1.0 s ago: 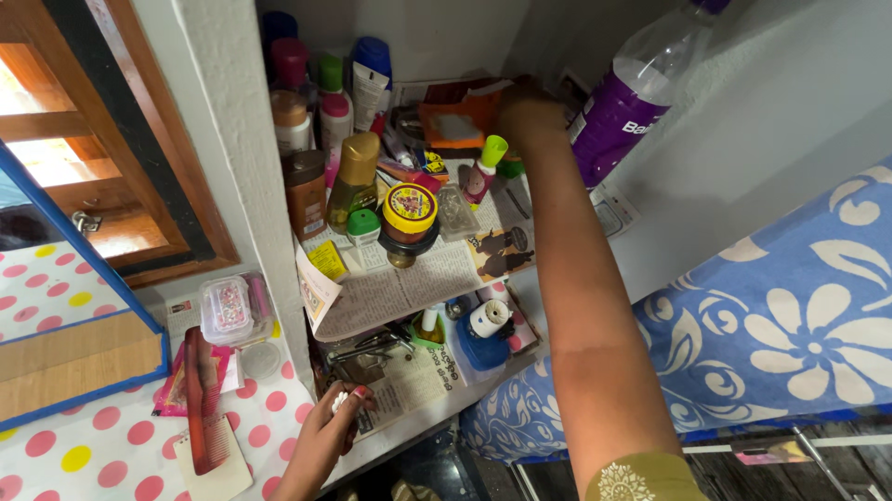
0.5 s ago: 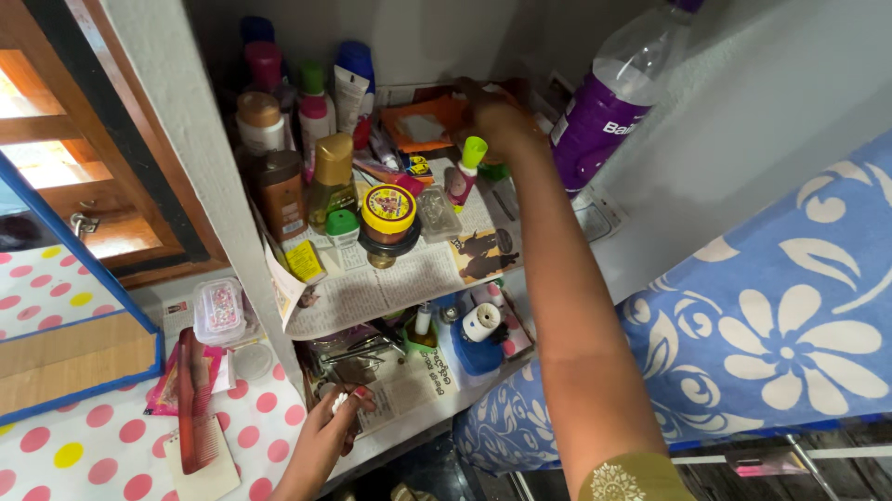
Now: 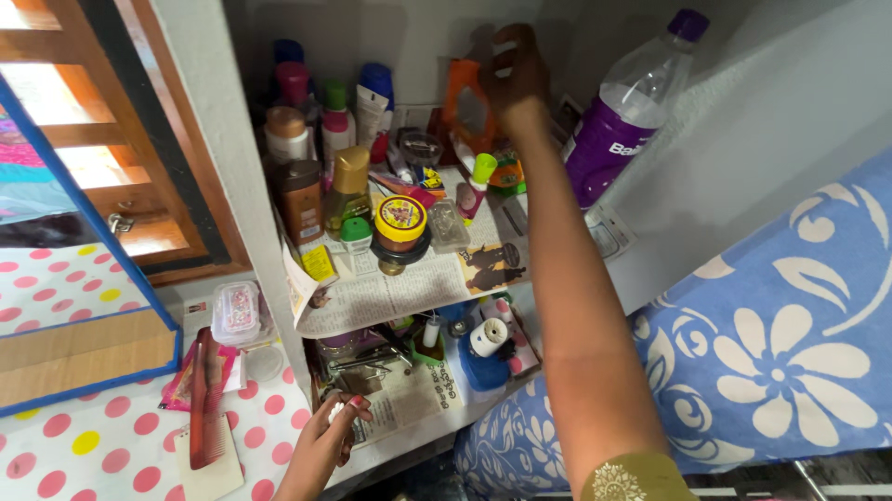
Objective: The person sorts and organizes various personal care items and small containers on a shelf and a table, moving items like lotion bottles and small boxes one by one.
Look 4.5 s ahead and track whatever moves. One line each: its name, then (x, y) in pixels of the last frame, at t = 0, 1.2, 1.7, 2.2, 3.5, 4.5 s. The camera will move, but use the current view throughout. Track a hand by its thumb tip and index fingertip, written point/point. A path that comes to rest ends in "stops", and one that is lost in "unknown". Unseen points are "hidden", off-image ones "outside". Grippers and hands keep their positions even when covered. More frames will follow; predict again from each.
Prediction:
bunch of cotton swabs: (339, 413) (352, 408) (424, 375) (554, 238) hidden hidden
flat orange packet: (468, 103) (484, 131) (484, 131) (484, 131) hidden hidden
left hand: (352, 405)/(366, 411) (354, 390)/(374, 383) (397, 352)/(428, 339) (445, 421)/(447, 404) outside outside
right hand: (489, 72)/(500, 42) (490, 223)/(493, 228) (440, 409)/(434, 371) (547, 257)/(565, 252) outside outside

